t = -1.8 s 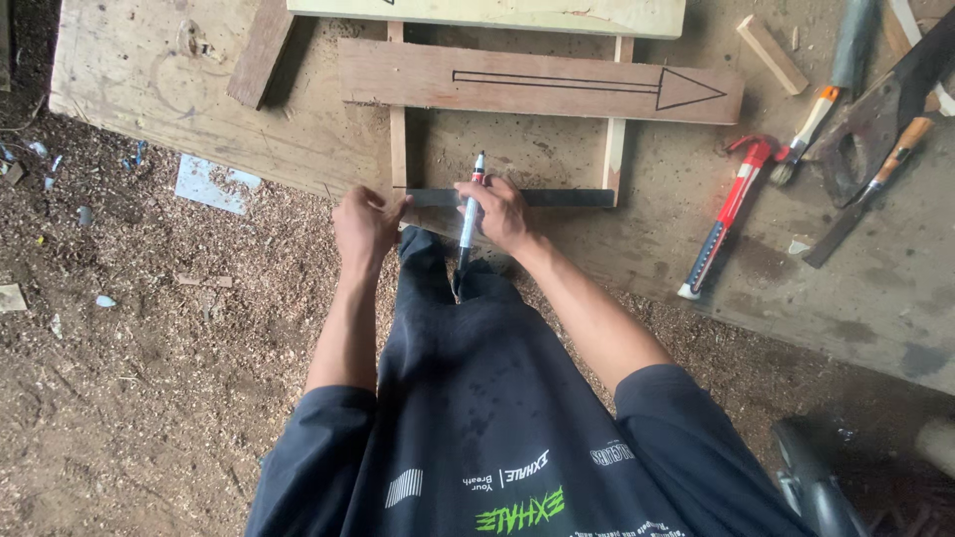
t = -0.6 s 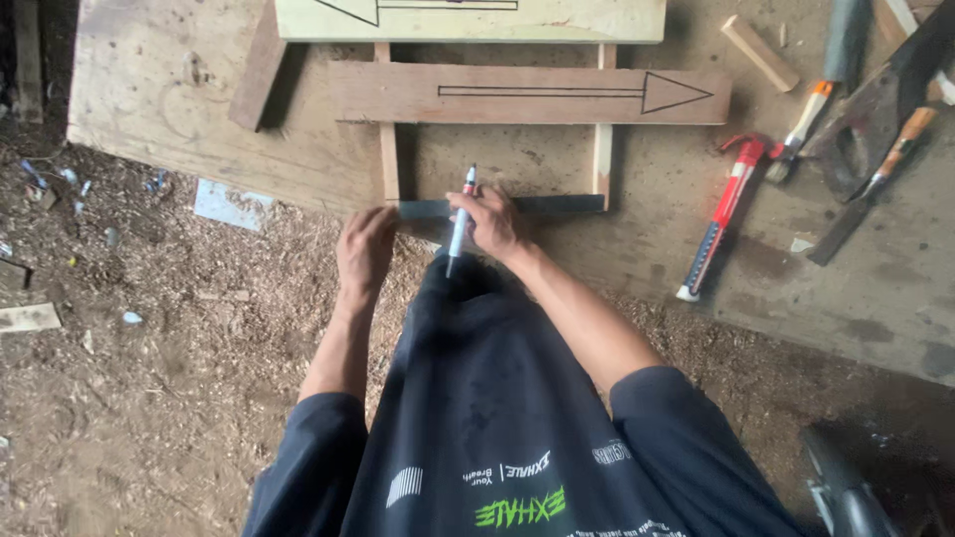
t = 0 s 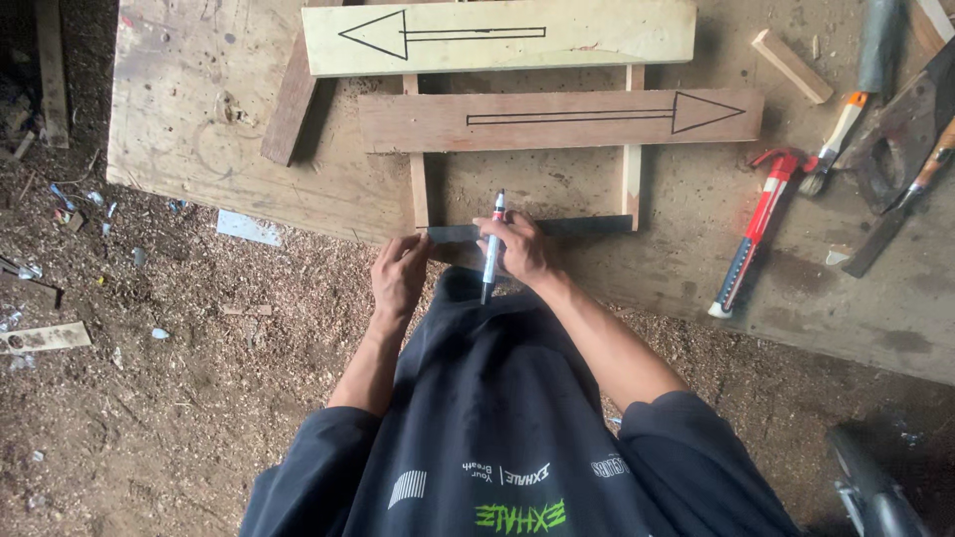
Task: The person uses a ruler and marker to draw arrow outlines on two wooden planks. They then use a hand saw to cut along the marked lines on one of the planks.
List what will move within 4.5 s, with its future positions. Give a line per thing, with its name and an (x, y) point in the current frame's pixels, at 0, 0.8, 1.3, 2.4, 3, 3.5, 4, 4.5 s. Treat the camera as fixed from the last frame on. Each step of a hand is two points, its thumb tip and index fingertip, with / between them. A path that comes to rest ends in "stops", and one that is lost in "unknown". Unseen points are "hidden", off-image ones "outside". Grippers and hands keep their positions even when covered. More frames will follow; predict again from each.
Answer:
metal ruler: (530, 228) (528, 231) (530, 230) (512, 228) (510, 230) (508, 227) (514, 224) (524, 217)
white marker pen: (492, 248) (491, 248) (492, 246) (621, 241) (621, 251) (619, 251) (621, 245) (636, 239)
left hand: (427, 246)/(431, 236) (420, 247)/(425, 233) (427, 246)/(426, 230) (439, 261)/(446, 228) (437, 262)/(446, 229) (438, 263)/(462, 222) (522, 260)/(542, 219) (577, 254)/(607, 212)
right hand: (481, 241)/(478, 223) (478, 242)/(476, 225) (480, 241)/(480, 224) (598, 241)/(619, 225) (608, 243)/(618, 225) (602, 242)/(613, 232) (615, 232)/(618, 228) (631, 229)/(628, 218)

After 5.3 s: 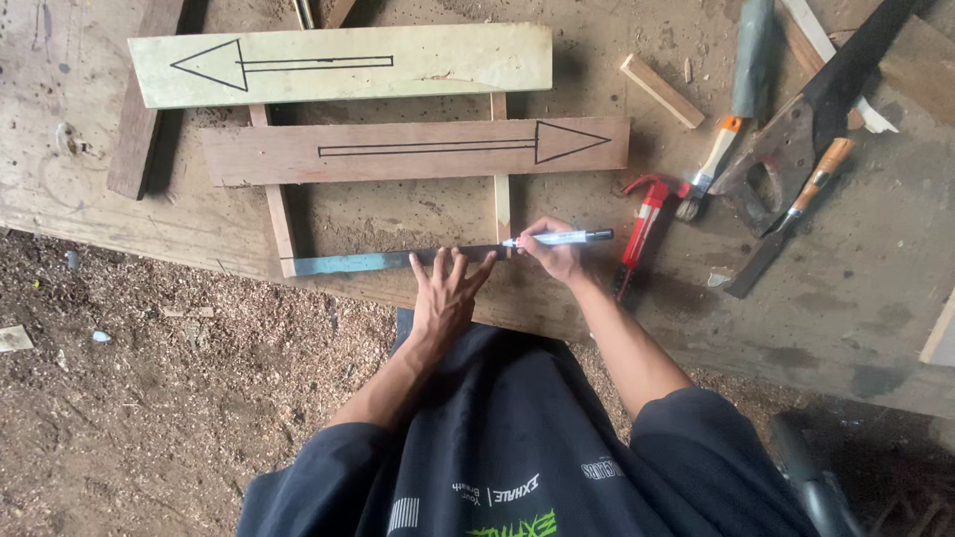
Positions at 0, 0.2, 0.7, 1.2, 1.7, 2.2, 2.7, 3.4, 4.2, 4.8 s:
metal ruler: (400, 260) (400, 259) (402, 258) (399, 261) (401, 260) (403, 262) (401, 260) (389, 263) (445, 227) (616, 102)
white marker pen: (558, 239) (559, 239) (565, 236) (559, 233) (555, 232) (569, 227) (574, 224) (560, 246) (490, 250) (616, 174)
left hand: (463, 292)/(493, 251) (466, 291)/(494, 251) (469, 292)/(496, 250) (467, 292)/(494, 251) (467, 290)/(495, 251) (469, 289)/(497, 253) (467, 291)/(496, 252) (409, 278)/(439, 234) (457, 241)/(467, 225) (545, 182)/(547, 155)
right hand: (523, 240)/(524, 239) (525, 241)/(526, 237) (530, 236)/(530, 234) (522, 237)/(523, 235) (518, 233)/(522, 234) (531, 231)/(536, 234) (537, 227)/(540, 230) (524, 238)/(527, 227) (493, 238)/(480, 219) (605, 157)/(620, 146)

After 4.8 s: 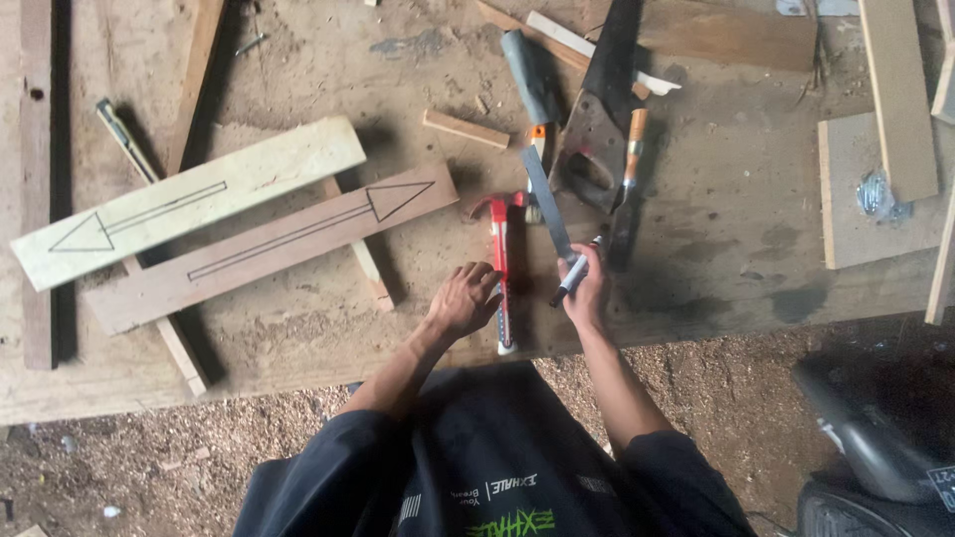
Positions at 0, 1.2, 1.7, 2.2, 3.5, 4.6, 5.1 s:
metal ruler: (554, 218) (596, 163) (600, 147) (601, 181) (567, 216) stops
white marker pen: (575, 274) (560, 145) (543, 118) (532, 134) stops
hand saw: (604, 90) (604, 90) (604, 90) (604, 90) (654, 62) (363, 166) (355, 160)
wooden sign frame with two arrow planks: (239, 236) (239, 236) (239, 236) (239, 236) (239, 236) (285, 228) (222, 297)
left hand: (502, 297)/(500, 274) (534, 245)/(535, 229) (532, 250)/(534, 238) (531, 257)/(529, 247) (337, 294)/(335, 286) (242, 338)/(245, 354) (215, 428)/(228, 442)
right hand: (560, 262)/(572, 250) (537, 159)/(533, 132) (531, 146)/(535, 114) (593, 205)/(598, 177) (641, 168)/(644, 139) (415, 263)/(411, 257) (423, 253)/(418, 249)

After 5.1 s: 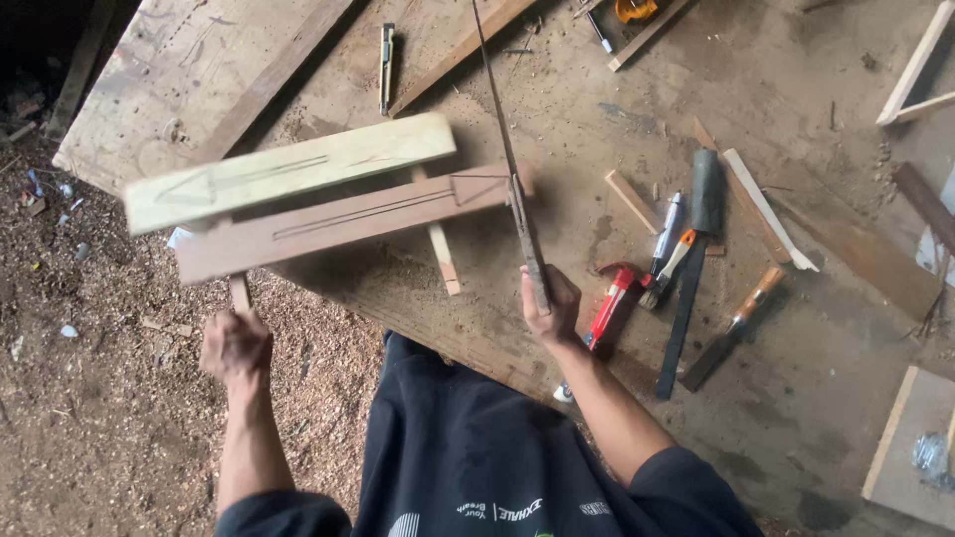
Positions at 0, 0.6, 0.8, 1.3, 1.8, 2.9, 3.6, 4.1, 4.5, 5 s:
hand saw: (510, 167) (467, 192) (476, 204) (420, 213) (395, 196) (282, 183) (278, 212) (295, 230) (298, 283) (237, 305)
wooden sign frame with two arrow planks: (321, 209) (370, 232) (376, 223) (358, 222) (303, 213) (296, 172) (311, 171) (332, 211) (379, 229) (382, 228)
left hand: (236, 313)/(241, 331) (369, 353)/(356, 366) (352, 337)/(349, 340) (352, 334)/(355, 340) (275, 312)/(266, 308) (260, 218)/(242, 205) (399, 299)/(394, 300) (436, 338)/(430, 347) (476, 352)/(468, 357) (340, 318)/(319, 312)
right hand: (530, 275)/(527, 269) (506, 294)/(506, 291) (518, 299)/(518, 294) (504, 310)/(504, 305) (492, 295)/(493, 289) (427, 297)/(429, 297) (429, 295)/(428, 290) (447, 298)/(444, 294) (434, 311)/(432, 307) (391, 328)/(388, 323)

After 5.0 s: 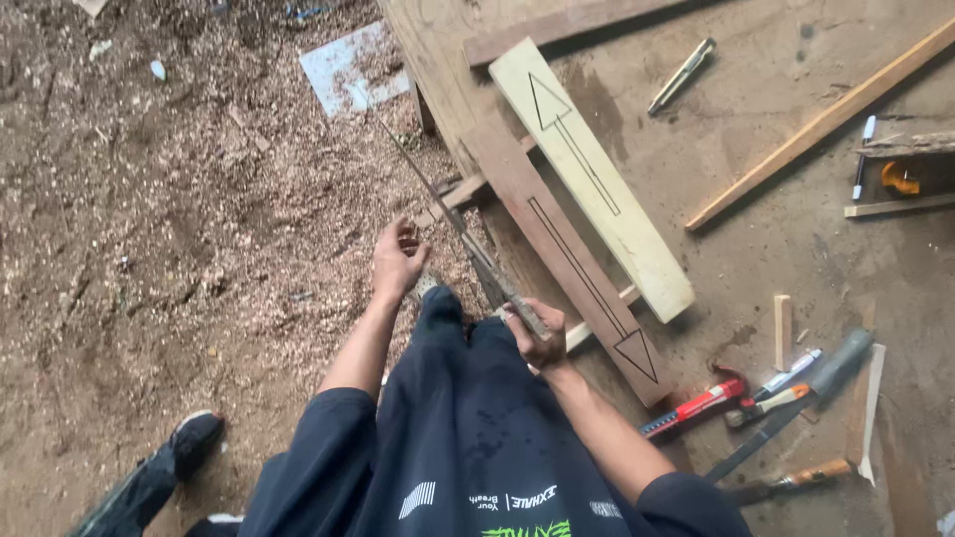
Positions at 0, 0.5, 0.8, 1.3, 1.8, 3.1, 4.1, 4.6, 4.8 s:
hand saw: (464, 236) (440, 219) (438, 222) (442, 239) (439, 227) (450, 236) (446, 226) (460, 245) (451, 234)
wooden sign frame with two arrow planks: (575, 227) (575, 227) (568, 233) (568, 229) (569, 235) (575, 234) (578, 242) stops
left hand: (428, 245)/(406, 222) (441, 240)/(433, 230) (441, 240)/(434, 234) (443, 236)/(435, 238) (444, 230)/(436, 236) (448, 232)/(442, 233) stops
right hand: (511, 313)/(510, 307) (497, 306)/(494, 302) (492, 300)/(489, 297) (491, 304)/(487, 302) (495, 310)/(491, 308) (494, 306)/(489, 305) (505, 303)/(497, 300) (515, 326)/(508, 324) (496, 304)/(495, 306)

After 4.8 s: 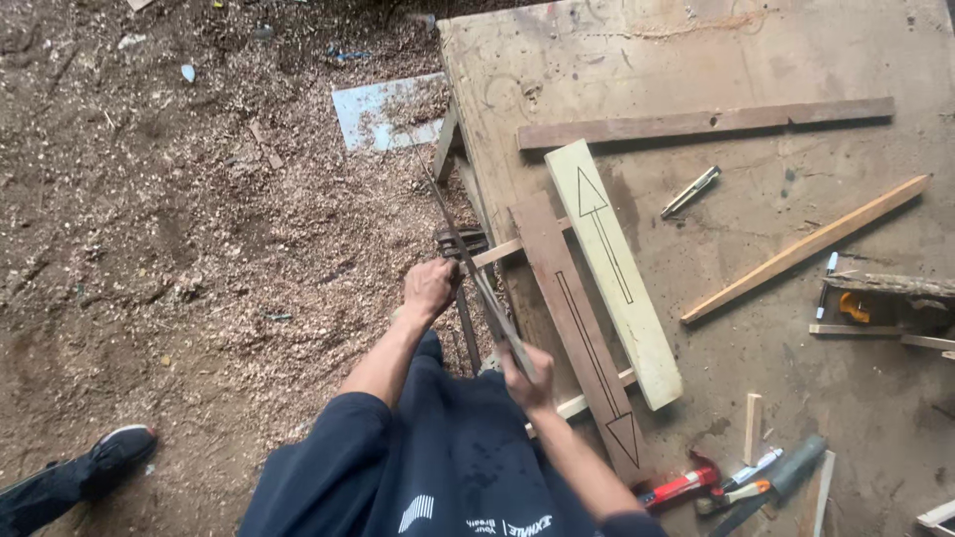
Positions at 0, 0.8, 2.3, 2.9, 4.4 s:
hand saw: (475, 272) (485, 286) (479, 280) (478, 267) (490, 300)
right hand: (504, 345)/(502, 347) (521, 370)/(514, 367) (502, 346)/(497, 346) (499, 337)/(494, 333) (517, 368)/(511, 365)

